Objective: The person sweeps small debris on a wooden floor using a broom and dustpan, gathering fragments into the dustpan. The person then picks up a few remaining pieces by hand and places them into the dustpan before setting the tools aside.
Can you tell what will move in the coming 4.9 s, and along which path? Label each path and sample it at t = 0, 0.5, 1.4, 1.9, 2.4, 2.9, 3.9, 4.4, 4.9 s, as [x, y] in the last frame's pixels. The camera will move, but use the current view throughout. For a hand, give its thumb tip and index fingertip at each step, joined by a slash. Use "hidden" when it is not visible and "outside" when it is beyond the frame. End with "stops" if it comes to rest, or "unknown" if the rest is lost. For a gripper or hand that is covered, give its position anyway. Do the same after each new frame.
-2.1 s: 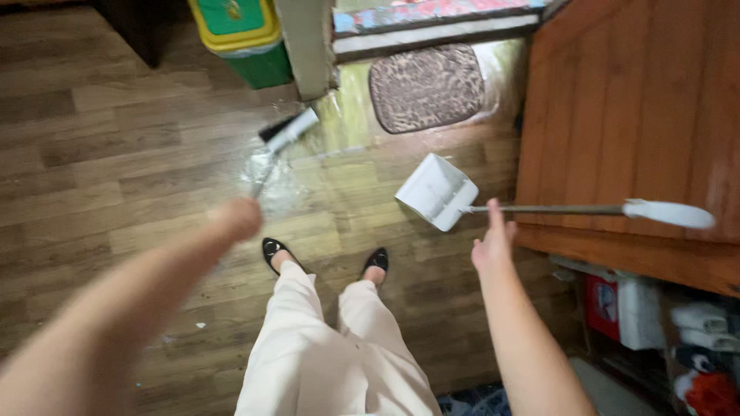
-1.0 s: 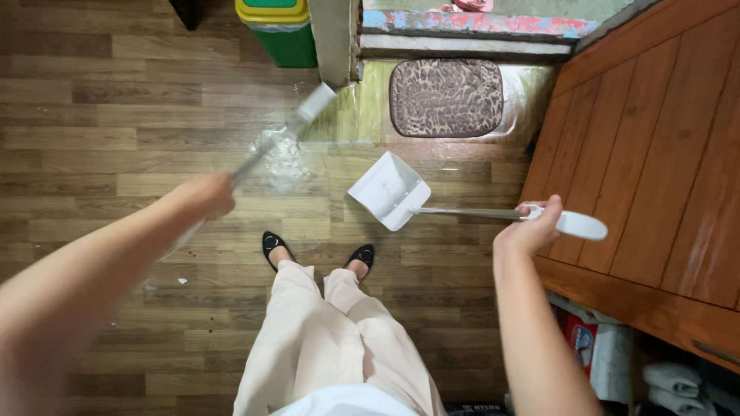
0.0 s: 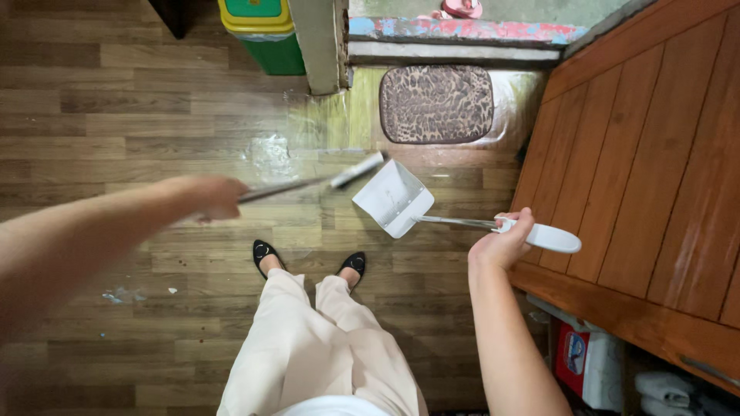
white broom with black bristles and metal handle: [289, 187] [270, 211] [157, 144] [200, 166] [223, 169] [235, 180] [236, 155] [172, 163] [181, 177]
white long-handled dustpan: [414, 214] [398, 207] [331, 185] [328, 180] [331, 178] [329, 177] [320, 175] stops
left hand: [228, 211]/[243, 200] [229, 246]/[241, 227] [127, 187]/[132, 174] [141, 193]/[156, 189] [161, 202]/[183, 189] [203, 216]/[209, 211] [235, 190]/[234, 195] [196, 208]/[195, 209] [178, 217]/[179, 220]
right hand: [529, 213]/[515, 227] [507, 197]/[495, 212] [453, 172]/[441, 184] [437, 155]/[423, 161] [427, 150]/[408, 156] [413, 158]/[393, 163] [413, 168]/[397, 173] [405, 169]/[389, 173] [400, 163]/[398, 166]

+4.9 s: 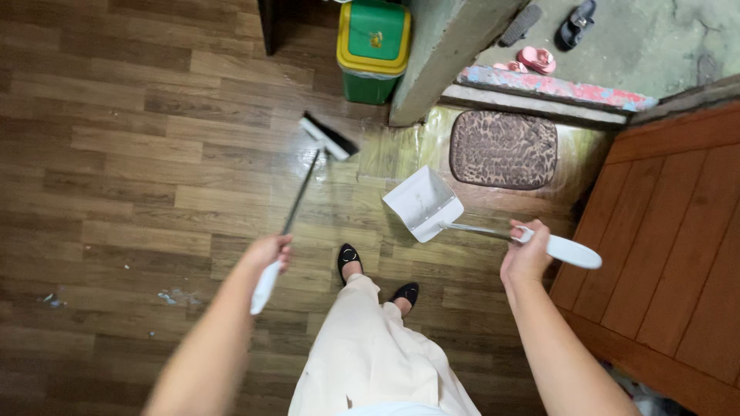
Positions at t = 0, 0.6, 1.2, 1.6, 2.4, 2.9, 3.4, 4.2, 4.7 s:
white broom with black bristles and metal handle: [299, 196] [290, 219] [259, 240] [359, 285] [310, 350] [336, 331] [338, 359] [340, 388] [311, 342]
white long-handled dustpan: [442, 220] [427, 212] [456, 231] [479, 237] [472, 246] [457, 271] [435, 281] [448, 278] [463, 288]
left hand: [290, 234]/[292, 238] [290, 261]/[286, 252] [269, 287]/[257, 287] [344, 335]/[342, 314] [316, 402]/[308, 382] [358, 383]/[343, 360] [371, 414]/[348, 395] outside outside/[300, 385]
right hand: [535, 225]/[532, 227] [500, 215]/[494, 219] [558, 219]/[551, 225] [550, 213]/[542, 223] [536, 224]/[531, 234] [532, 238]/[527, 250] [531, 243]/[527, 252] [596, 243]/[592, 252] [592, 254]/[590, 261]

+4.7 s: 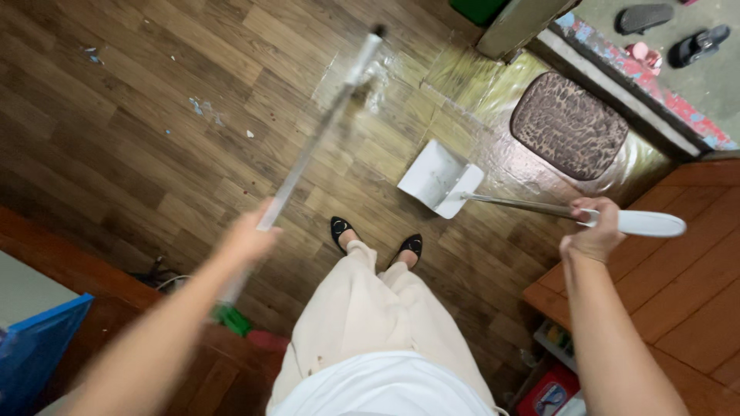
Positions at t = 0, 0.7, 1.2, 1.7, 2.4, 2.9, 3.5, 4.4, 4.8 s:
white broom with black bristles and metal handle: [301, 168] [300, 203] [350, 232] [294, 274] [278, 221] [188, 193] [267, 197] [268, 192] [156, 119]
white long-handled dustpan: [462, 193] [444, 198] [447, 199] [432, 182] [429, 192] [399, 166] [356, 152] [369, 136] [389, 134]
left hand: [277, 234]/[270, 201] [267, 249]/[278, 219] [334, 279]/[343, 255] [313, 316]/[306, 313] [305, 269]/[298, 262] [189, 238]/[186, 216] [254, 241]/[259, 223] [250, 234]/[251, 232] [164, 164]/[165, 163]
right hand: [600, 203]/[594, 210] [520, 188]/[506, 193] [497, 164]/[492, 165] [494, 153]/[489, 159] [520, 149]/[509, 145] [534, 125]/[523, 121] [435, 115]/[429, 114] [450, 80]/[449, 78] [548, 80]/[540, 84]

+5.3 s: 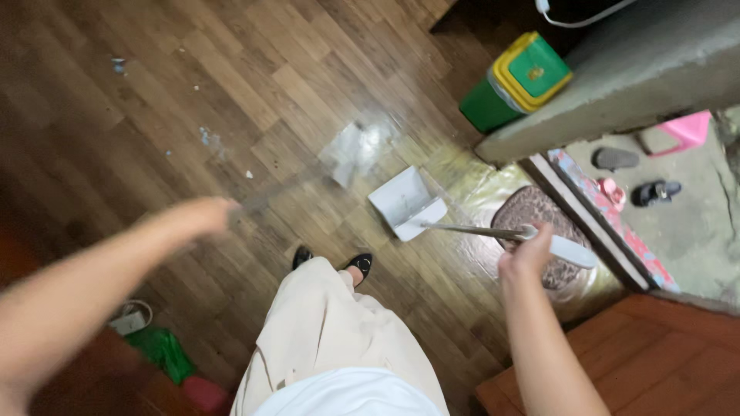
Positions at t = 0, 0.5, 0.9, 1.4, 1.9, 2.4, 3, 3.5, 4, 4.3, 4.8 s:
white broom with black bristles and metal handle: [275, 192] [341, 185] [283, 107] [359, 172] [254, 63] [221, 147] [272, 196] [21, 162] [189, 148] [35, 68] [181, 125]
white long-handled dustpan: [423, 221] [445, 199] [441, 201] [436, 194] [408, 184] [372, 172] [358, 173] [308, 124] [266, 95] [259, 95] [259, 91]
left hand: [227, 236]/[239, 211] [312, 226]/[313, 218] [233, 137]/[239, 130] [317, 185]/[320, 179] [261, 117]/[264, 107] [185, 181]/[195, 168] [251, 239]/[250, 230] [49, 198]/[50, 205] [170, 188]/[179, 179] [31, 123]/[34, 111] [147, 171]/[159, 166]
right hand: [541, 220]/[535, 225] [525, 209]/[522, 207] [553, 230]/[547, 230] [515, 220]/[510, 216] [503, 227]/[496, 218] [478, 189]/[472, 182] [440, 128]/[435, 126] [422, 91]/[417, 88] [353, 55]/[353, 55] [372, 69]/[376, 71] [329, 56]/[327, 58]

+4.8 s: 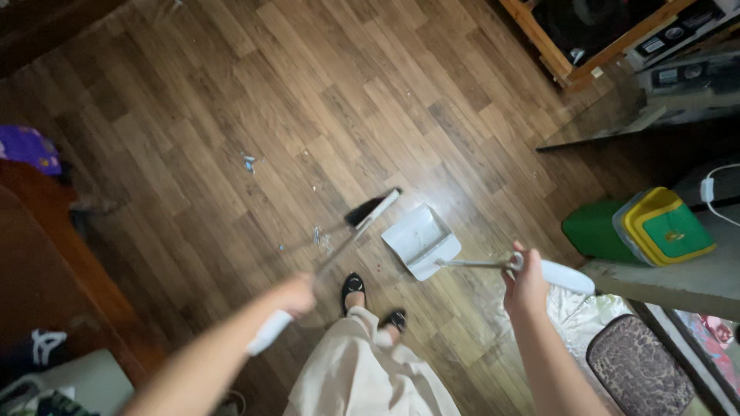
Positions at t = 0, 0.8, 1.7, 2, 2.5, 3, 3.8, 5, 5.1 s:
white broom with black bristles and metal handle: [335, 257] [355, 309] [316, 321] [324, 253] [318, 289] [335, 315] [329, 289] [177, 194] [206, 205]
white long-handled dustpan: [438, 258] [466, 269] [459, 274] [454, 273] [459, 276] [459, 277] [455, 278] [405, 228] [403, 220]
left hand: [303, 303]/[308, 294] [342, 360]/[347, 338] [305, 380]/[296, 347] [321, 307]/[314, 284] [321, 348]/[309, 320] [318, 376]/[317, 353] [332, 343]/[322, 325] [190, 239]/[191, 243] [217, 248]/[217, 242]
right hand: [528, 254]/[517, 247] [540, 264]/[529, 256] [534, 266]/[524, 251] [531, 268]/[523, 259] [526, 264]/[517, 256] [525, 262]/[515, 250] [525, 254]/[515, 244] [525, 238]/[521, 233] [513, 228]/[511, 225]

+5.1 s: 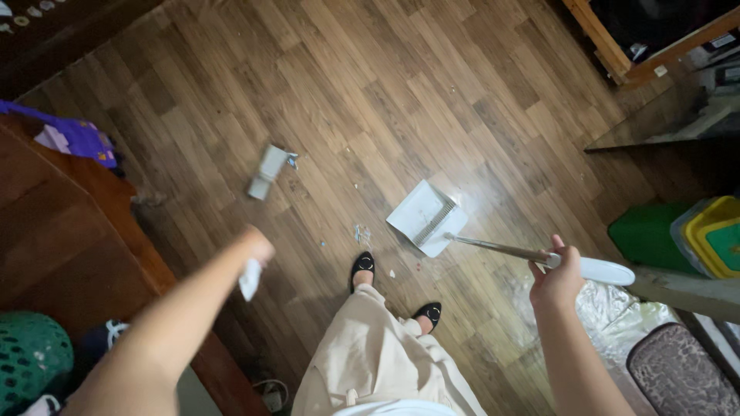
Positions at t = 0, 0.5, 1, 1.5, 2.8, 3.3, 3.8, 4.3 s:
white broom with black bristles and metal handle: [259, 214] [282, 142] [357, 205] [337, 187] [317, 162] [325, 178] [332, 99] [369, 172]
white long-handled dustpan: [446, 233] [438, 222] [452, 217] [465, 220] [448, 202] [451, 205] [452, 208] [454, 214]
left hand: [269, 254]/[268, 248] [257, 177]/[262, 165] [320, 231]/[329, 225] [324, 225]/[322, 222] [284, 184]/[297, 180] [284, 200]/[302, 182] [285, 118]/[297, 100] [328, 184]/[345, 179]
right hand: [562, 249]/[560, 244] [577, 258]/[572, 251] [529, 222]/[526, 218] [557, 228]/[552, 224] [529, 231]/[526, 224] [528, 233]/[527, 227] [552, 256]/[545, 254] [536, 239]/[532, 238]

